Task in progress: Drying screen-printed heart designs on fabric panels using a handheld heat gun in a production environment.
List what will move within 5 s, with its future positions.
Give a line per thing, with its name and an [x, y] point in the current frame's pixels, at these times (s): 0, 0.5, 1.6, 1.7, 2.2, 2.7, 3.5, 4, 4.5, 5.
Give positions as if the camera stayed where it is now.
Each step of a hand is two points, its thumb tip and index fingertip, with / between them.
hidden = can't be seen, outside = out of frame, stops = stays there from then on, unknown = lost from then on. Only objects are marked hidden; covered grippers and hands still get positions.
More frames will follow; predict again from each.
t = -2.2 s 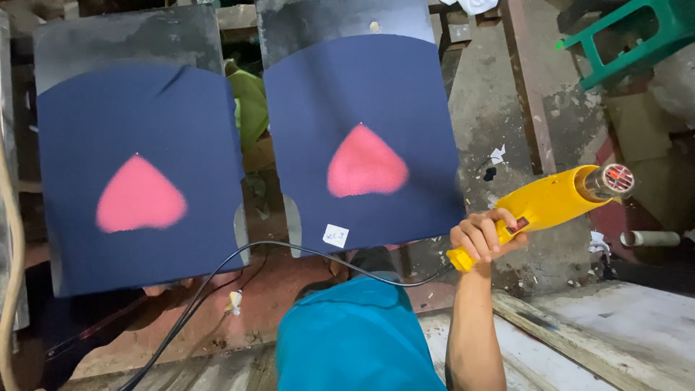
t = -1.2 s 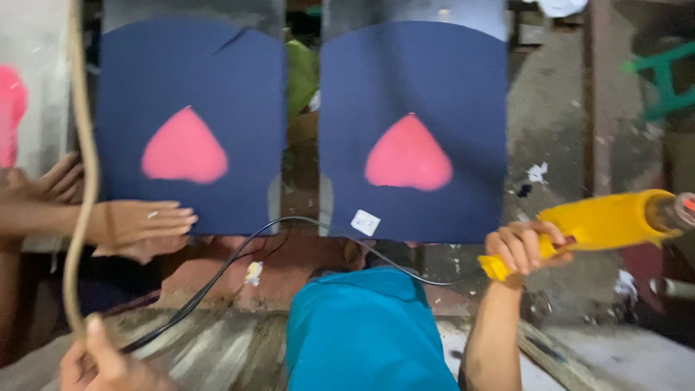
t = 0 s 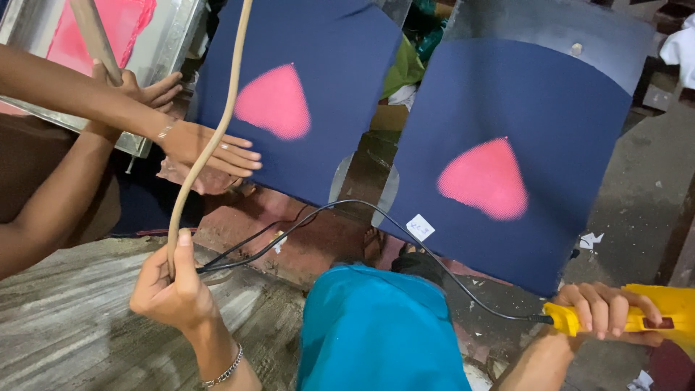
yellow heat gun: [660, 312] [694, 301] [559, 193] [547, 201] [533, 179] [556, 168] [584, 194] [599, 179] [615, 184] [610, 169]
beige and black power cable: [206, 152] [199, 155] [199, 165] [203, 164] [206, 172] [216, 169] [232, 126] [240, 130] [254, 115] [307, 120]
left hand: [182, 232]/[190, 254] [178, 240]/[184, 259] [172, 262]/[180, 280] [175, 261]/[184, 279] [180, 260]/[185, 274] [183, 256]/[181, 267] [197, 225]/[202, 239] [214, 223]/[213, 234] [232, 199]/[234, 214] [307, 196]/[315, 201]
right hand: [662, 344]/[652, 322] [686, 319]/[667, 291] [546, 238]/[546, 241] [539, 244]/[536, 245] [534, 221]/[531, 233] [545, 212]/[545, 219] [572, 238]/[567, 250] [588, 217]/[580, 225] [612, 224]/[607, 234] [607, 209]/[596, 214]

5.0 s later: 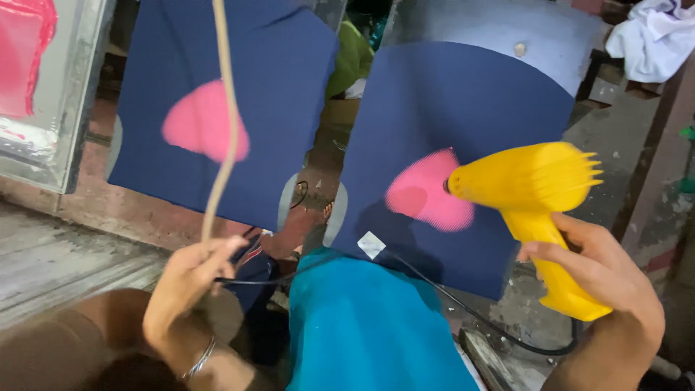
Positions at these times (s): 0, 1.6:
yellow heat gun: [530, 201] [128, 282]
right hand: [526, 244]/[519, 244] outside/[193, 320]

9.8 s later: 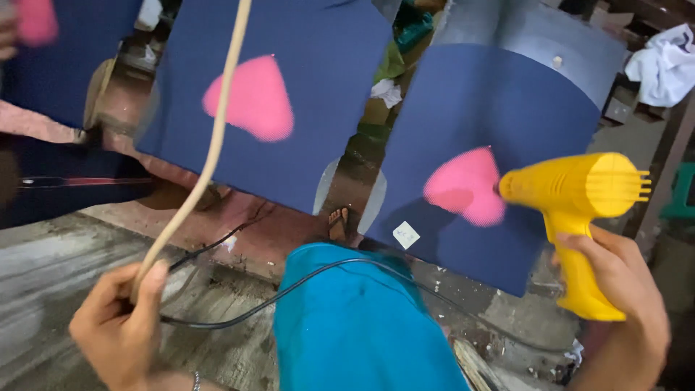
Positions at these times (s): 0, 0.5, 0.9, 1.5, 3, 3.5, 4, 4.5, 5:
yellow heat gun: [573, 204] [535, 180] [576, 217] [580, 221] [255, 106] [247, 80] [233, 84] [180, 66] [203, 25]
beige and black power cable: [208, 172] [180, 175] [191, 183] [204, 190] outside outside outside outside outside
left hand: [159, 267]/[150, 266] [130, 268]/[124, 271] [147, 272]/[144, 282] [155, 286]/[156, 289] outside outside outside outside outside
right hand: [559, 237]/[555, 252] [527, 215]/[525, 228] [569, 248]/[565, 253] [615, 223]/[603, 231] [239, 141]/[245, 151] [228, 115]/[239, 128] [219, 120]/[230, 132] [166, 95]/[186, 116] [192, 63]/[208, 82]

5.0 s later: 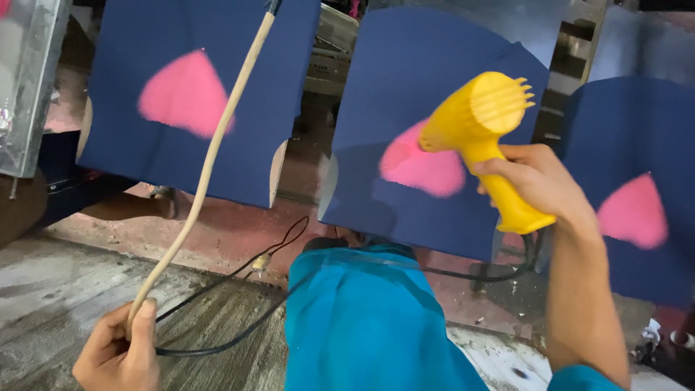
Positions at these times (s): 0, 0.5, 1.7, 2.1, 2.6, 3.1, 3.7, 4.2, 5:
yellow heat gun: [480, 130] [529, 156] [517, 160] [472, 126] [503, 138] [267, 134] [184, 106] [162, 115] [99, 87]
beige and black power cable: [200, 198] [193, 192] [190, 204] [172, 210] [156, 200] [36, 146] outside outside outside
left hand: [148, 302]/[143, 304] [144, 293]/[137, 294] [137, 300]/[131, 304] [129, 315]/[126, 319] [100, 323]/[98, 326] outside outside outside outside
right hand: [475, 168]/[474, 180] [521, 191]/[518, 202] [509, 197]/[509, 206] [465, 161]/[465, 170] [506, 174]/[498, 181] [262, 171]/[273, 179] [169, 139]/[189, 152] [147, 148]/[166, 163] [84, 121]/[117, 135]

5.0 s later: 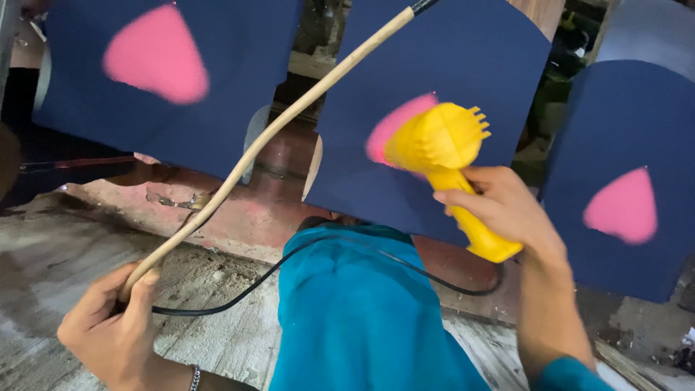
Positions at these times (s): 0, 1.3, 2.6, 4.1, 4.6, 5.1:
yellow heat gun: [440, 157] [509, 154] [472, 145] [527, 153] [519, 123] [458, 59]
beige and black power cable: [252, 154] [256, 151] [252, 140] hidden [252, 108] [207, 104]
left hand: [153, 268]/[134, 265] [158, 255]/[146, 251] [148, 249]/[136, 246] unknown
right hand: [437, 194]/[440, 201] [497, 191]/[498, 206] [472, 179]/[468, 184] [514, 186]/[524, 203] [510, 157]/[509, 169] [444, 132]/[438, 106]

